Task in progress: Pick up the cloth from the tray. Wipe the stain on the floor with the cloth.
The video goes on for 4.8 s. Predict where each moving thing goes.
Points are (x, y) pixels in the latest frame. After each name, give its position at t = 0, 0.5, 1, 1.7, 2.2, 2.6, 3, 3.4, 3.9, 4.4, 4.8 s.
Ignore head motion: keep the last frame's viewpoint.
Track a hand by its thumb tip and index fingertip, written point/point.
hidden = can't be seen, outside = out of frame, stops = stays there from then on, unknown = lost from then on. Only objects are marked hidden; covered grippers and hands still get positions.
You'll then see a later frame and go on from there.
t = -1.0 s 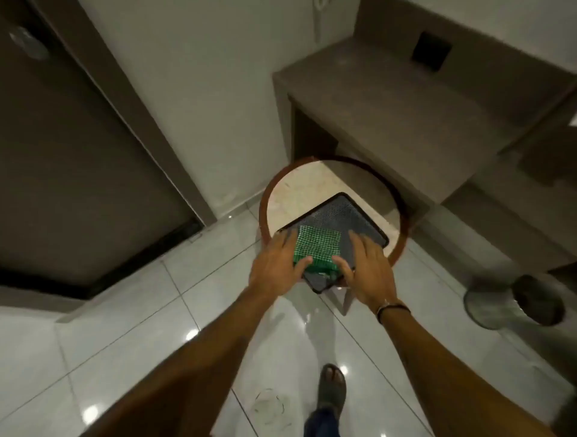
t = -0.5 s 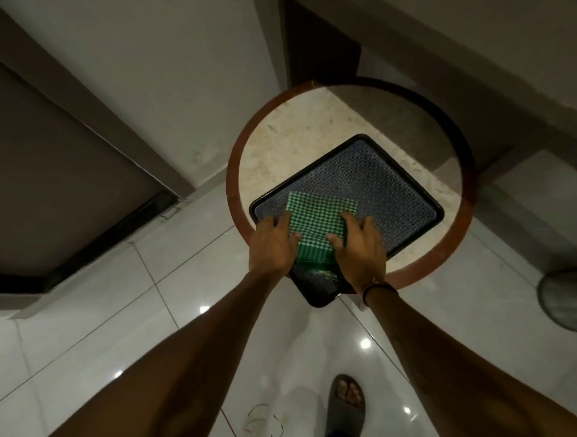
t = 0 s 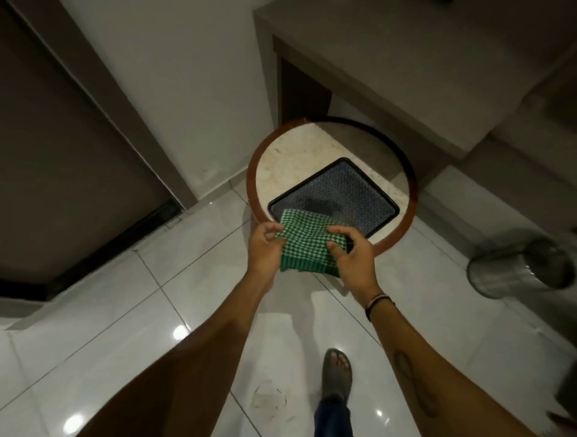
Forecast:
green checkered cloth: (312, 241) outside outside outside outside outside (264, 426) (260, 405) (252, 426) (237, 411) (243, 375)
left hand: (281, 243)/(285, 230) outside outside (238, 430)/(233, 405) (234, 427)/(230, 402) (228, 412)/(220, 388) (225, 411)/(220, 389) (224, 410)/(219, 389) (218, 408)/(213, 386) (200, 405)/(198, 382) (202, 406)/(199, 382)
right hand: (331, 247)/(329, 234) outside outside outside/(267, 419) outside/(289, 424) (268, 436)/(280, 414) (253, 426)/(262, 403) (249, 403)/(259, 382) (240, 429)/(248, 405) (224, 417)/(228, 392) (232, 370)/(243, 353)

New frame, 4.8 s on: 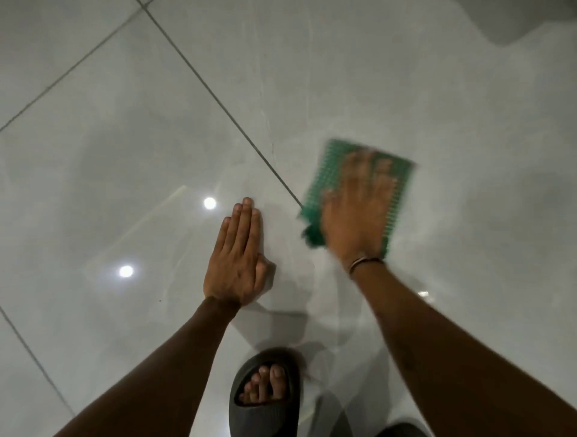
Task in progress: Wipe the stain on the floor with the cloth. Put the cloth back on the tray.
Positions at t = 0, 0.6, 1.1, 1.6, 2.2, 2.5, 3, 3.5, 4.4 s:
green checkered cloth: (357, 199) (330, 222) (400, 233) (404, 282) (403, 292) (488, 284) (422, 270) (571, 293) hidden
left hand: (265, 252)/(252, 210) (278, 252)/(260, 209) (304, 257)/(282, 212) (342, 264)/(343, 224) (343, 262)/(343, 223) (348, 265)/(344, 223) (402, 259)/(376, 247) (516, 315)/(471, 257) unknown
right hand: (328, 190)/(356, 155) (300, 228)/(311, 187) (367, 232)/(392, 194) (365, 291)/(387, 249) (362, 307)/(379, 260) (440, 289)/(460, 244) (428, 278)/(469, 255) outside unknown

